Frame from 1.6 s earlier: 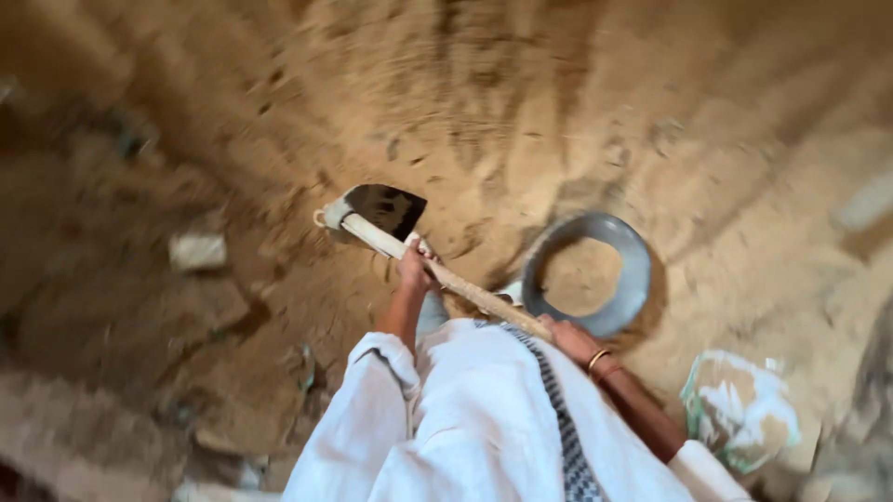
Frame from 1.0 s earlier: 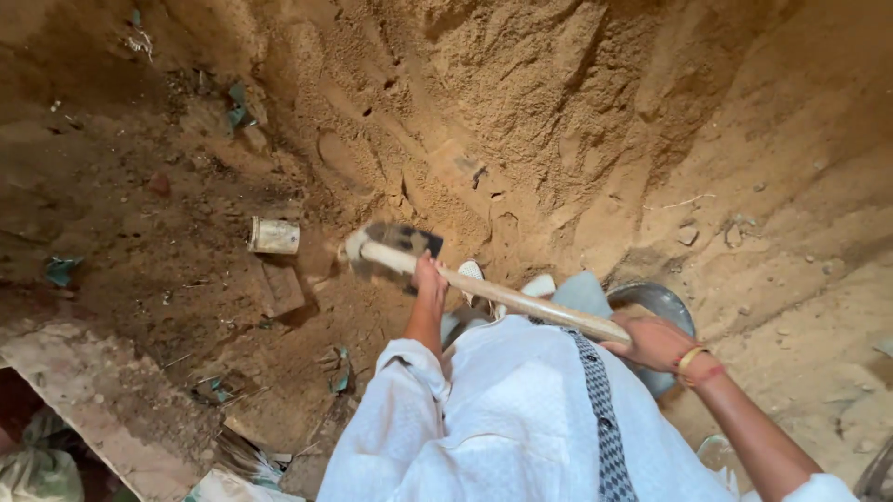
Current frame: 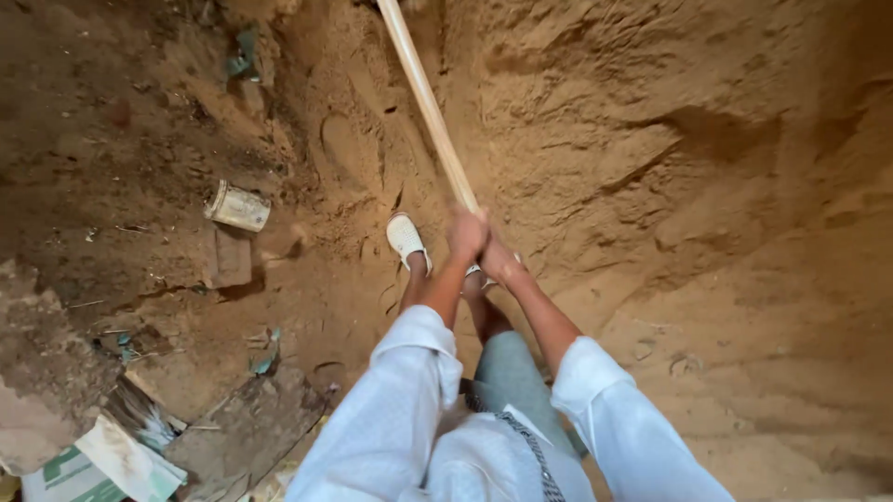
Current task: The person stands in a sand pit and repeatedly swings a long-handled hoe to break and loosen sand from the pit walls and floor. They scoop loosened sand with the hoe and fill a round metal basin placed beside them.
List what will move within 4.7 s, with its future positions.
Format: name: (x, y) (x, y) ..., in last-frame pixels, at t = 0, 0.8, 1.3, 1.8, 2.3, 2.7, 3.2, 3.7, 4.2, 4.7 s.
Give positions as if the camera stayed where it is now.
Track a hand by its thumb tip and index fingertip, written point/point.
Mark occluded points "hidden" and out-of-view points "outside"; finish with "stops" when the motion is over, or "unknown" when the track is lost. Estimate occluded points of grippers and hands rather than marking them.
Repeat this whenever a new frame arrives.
long wooden-handled hoe: (423, 95) (460, 215) (465, 235) (557, 284) (713, 289) (505, 286) (408, 246) (296, 113) (363, 157) (422, 204)
left hand: (483, 208)/(464, 210) (496, 278)/(484, 290) (494, 260)/(497, 265) (525, 194)/(524, 209) (712, 226)/(702, 245) (480, 223)/(477, 235) (435, 225)/(433, 231) (374, 165)/(377, 177) (430, 220)/(426, 236) (473, 257)/(480, 273)
right hand: (474, 250)/(476, 240) (475, 310)/(478, 319) (478, 317)/(482, 325) outside/(708, 464) outside (674, 461)/(682, 436) (510, 395)/(520, 366) (382, 245)/(394, 222) (420, 267)/(439, 257) (450, 300)/(467, 302)

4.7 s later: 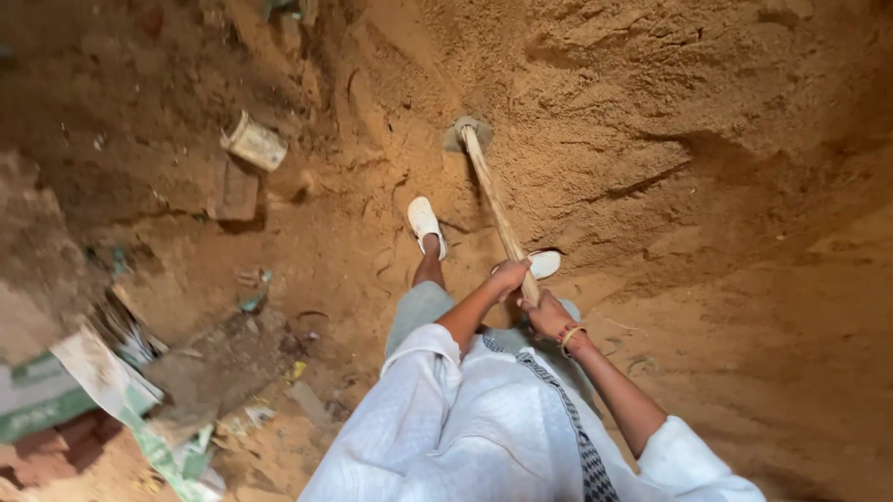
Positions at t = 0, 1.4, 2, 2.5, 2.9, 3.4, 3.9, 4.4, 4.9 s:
long wooden-handled hoe: (494, 199) (841, 316) (534, 302) (392, 208) (440, 218) (476, 249) (521, 286) (752, 290) (553, 285)
left hand: (530, 259)/(531, 274) (841, 239)/(818, 258) (519, 258)/(516, 267) (447, 237)/(449, 246) (519, 269)/(528, 270) (526, 301)/(526, 307) (503, 234)/(505, 240) (738, 223)/(723, 247) (548, 241)/(544, 249)
right hand: (519, 302)/(532, 305) outside (657, 472)/(658, 453) (457, 285)/(469, 273) (507, 297)/(512, 286) (516, 331)/(530, 329) (640, 454)/(651, 422) (812, 476)/(836, 461) (644, 466)/(665, 446)

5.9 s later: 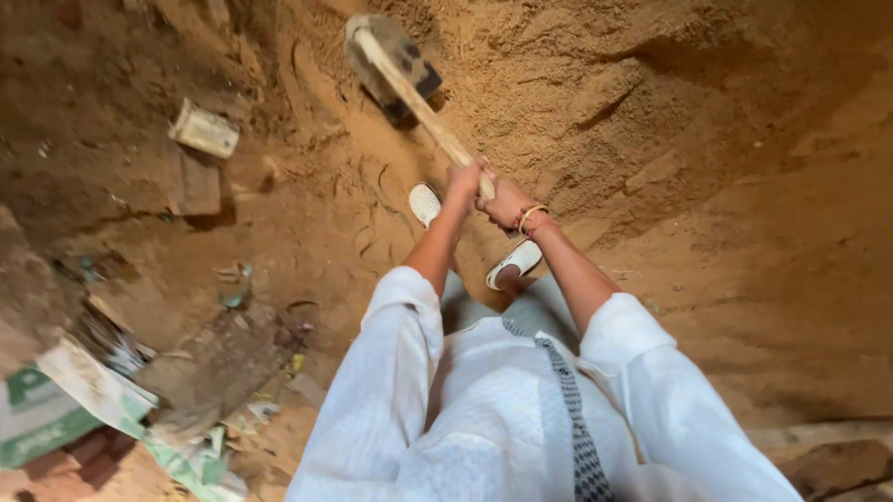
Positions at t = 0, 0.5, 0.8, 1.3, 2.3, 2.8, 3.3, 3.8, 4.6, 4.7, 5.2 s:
long wooden-handled hoe: (419, 106) (485, 177) (486, 188) (502, 184) (814, 158) (599, 237) (455, 256) (382, 147) (451, 203) (461, 209) (643, 159)
left hand: (482, 160)/(484, 171) (537, 253)/(528, 258) (537, 256)/(533, 264) (536, 215)/(540, 226) (727, 66)/(727, 96) (570, 173)/(562, 188) (472, 238)/(472, 246) (444, 199)/(446, 210) (473, 221)/(477, 224) (473, 206)/(477, 210) (632, 98)/(635, 113)
right hand: (481, 207)/(490, 212) (524, 283)/(529, 276) (518, 282)/(524, 288) (519, 251)/(521, 254) outside (702, 361)/(707, 338) (509, 332)/(516, 310) (432, 223)/(438, 214) (464, 260)/(474, 255) (476, 269)/(484, 271) (771, 357)/(793, 334)

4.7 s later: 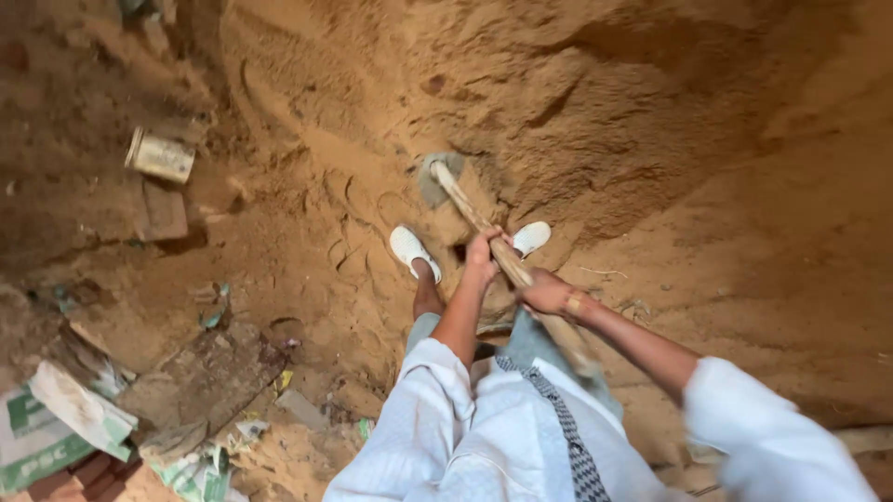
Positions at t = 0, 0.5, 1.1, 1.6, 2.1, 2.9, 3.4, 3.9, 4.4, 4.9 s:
long wooden-handled hoe: (487, 231) (694, 162) (581, 242) (463, 278) (280, 210) (338, 213) (470, 211) (679, 193) (438, 230) (321, 174)
left hand: (497, 226)/(501, 230) (675, 98)/(678, 113) (541, 185)/(538, 197) (459, 239)/(459, 246) (368, 225)/(372, 232) (417, 237)/(422, 244) (444, 166)/(451, 178) (636, 127)/(627, 156) (439, 209)/(441, 219) (393, 203)/(397, 212)
right hand: (514, 296)/(522, 296) (869, 366)/(888, 338) (762, 359)/(764, 331) (613, 391)/(619, 361) (384, 281)/(389, 259) (406, 274)/(417, 259) (680, 342)/(686, 304) unknown

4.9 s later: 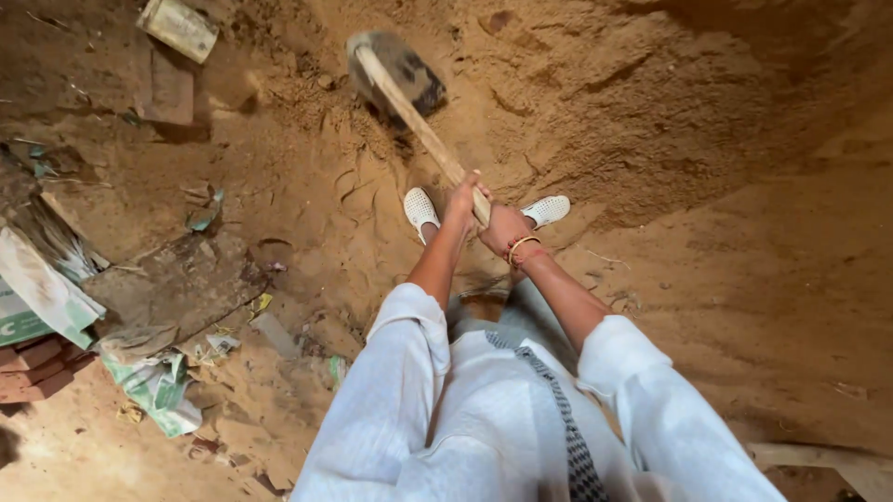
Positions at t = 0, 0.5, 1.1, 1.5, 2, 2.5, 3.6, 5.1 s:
long wooden-handled hoe: (416, 123) (458, 171) (490, 192) (533, 226) (883, 198) (494, 196) (506, 142) (589, 125)
left hand: (477, 173)/(479, 185) (527, 257)/(507, 265) (523, 223)/(524, 226) (500, 158)/(499, 167) (830, 75)/(815, 129) (414, 122)/(415, 143) (424, 81)/(423, 102) (496, 124)/(492, 99)
right hand: (483, 230)/(496, 218) (514, 285)/(524, 264) (523, 275)/(532, 276) (692, 427)/(695, 391) outside (703, 303)/(706, 287) (616, 149)/(586, 137) (610, 92)/(603, 95)

